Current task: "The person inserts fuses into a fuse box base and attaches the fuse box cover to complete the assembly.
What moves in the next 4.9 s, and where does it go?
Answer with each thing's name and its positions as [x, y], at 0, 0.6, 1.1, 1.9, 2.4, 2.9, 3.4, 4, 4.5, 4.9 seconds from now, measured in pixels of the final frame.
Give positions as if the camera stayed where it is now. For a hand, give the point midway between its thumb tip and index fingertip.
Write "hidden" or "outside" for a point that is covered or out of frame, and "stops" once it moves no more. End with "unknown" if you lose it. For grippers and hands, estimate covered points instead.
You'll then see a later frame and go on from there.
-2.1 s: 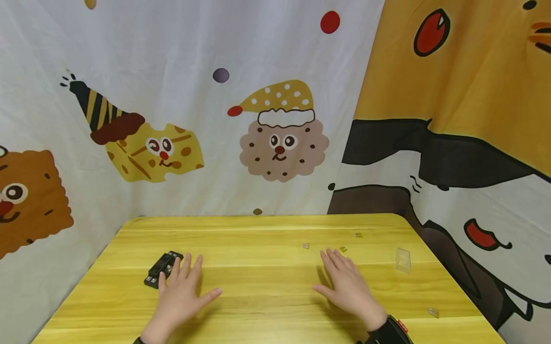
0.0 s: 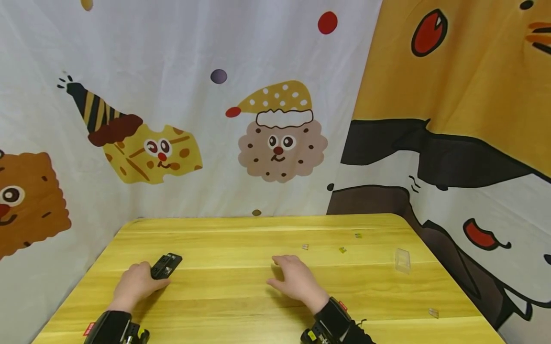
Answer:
black fuse box base: [163, 269] [164, 268] [184, 263] [231, 270] [254, 275] [274, 274] [282, 273] stops
left hand: [161, 281] [162, 280] [182, 273] [226, 280] [249, 283] [267, 280] [276, 277] [278, 278] [276, 279] [273, 279]
right hand: [273, 272] [262, 273] [260, 272] [257, 270] [268, 272] [287, 277] [296, 279] stops

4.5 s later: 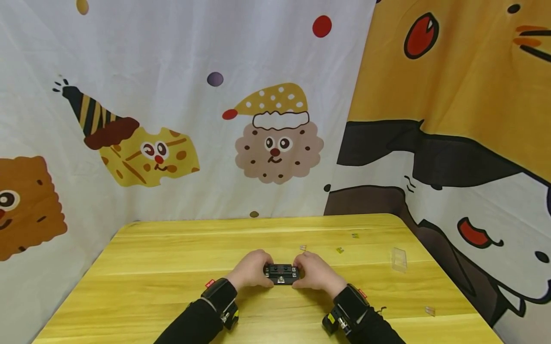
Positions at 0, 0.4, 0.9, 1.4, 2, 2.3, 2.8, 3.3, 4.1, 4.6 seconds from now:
small orange blade fuse: [302, 247] [302, 247] [302, 247] [302, 247] [302, 247] [302, 247] [301, 247] [299, 248] [281, 254] [274, 262]
right hand: [296, 280] [297, 281] [306, 260] [314, 248] [309, 250] [309, 251] [307, 250] [305, 247] [285, 253] [277, 261]

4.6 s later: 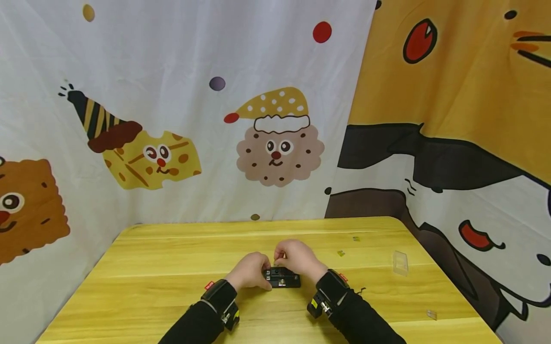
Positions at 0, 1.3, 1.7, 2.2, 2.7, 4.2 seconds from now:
right hand: [278, 263] [276, 269] [275, 270] [278, 270] [318, 263] unknown

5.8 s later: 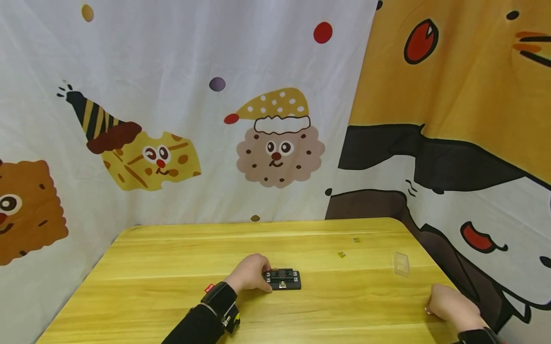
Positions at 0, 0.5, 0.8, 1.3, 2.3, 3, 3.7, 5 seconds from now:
small orange blade fuse: hidden [405, 298] [385, 287] [352, 277] [306, 268] [289, 266] [286, 268] [286, 272]

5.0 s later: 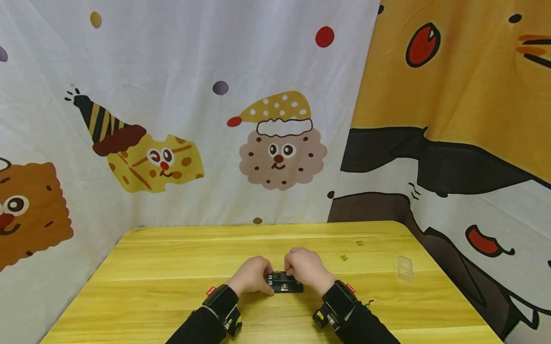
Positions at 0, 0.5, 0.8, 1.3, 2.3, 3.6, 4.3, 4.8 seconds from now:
right hand: [290, 273] [290, 275] [290, 275] [292, 270] [342, 253] [349, 259] stops

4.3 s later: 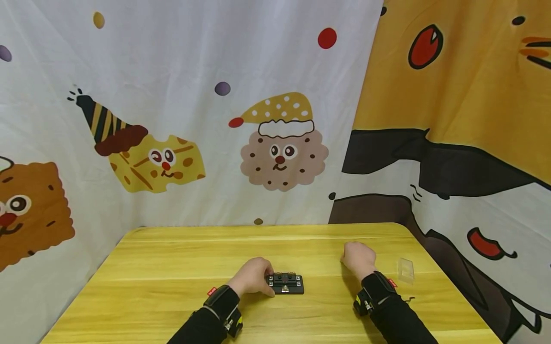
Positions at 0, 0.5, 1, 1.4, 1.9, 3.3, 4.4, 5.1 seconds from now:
small yellow blade fuse: hidden hidden [344, 251] [331, 253] [319, 255] [282, 270] [277, 278] [276, 278]
right hand: [350, 260] [351, 256] [353, 258] [335, 254] [324, 256] [286, 270] [280, 279] [279, 279]

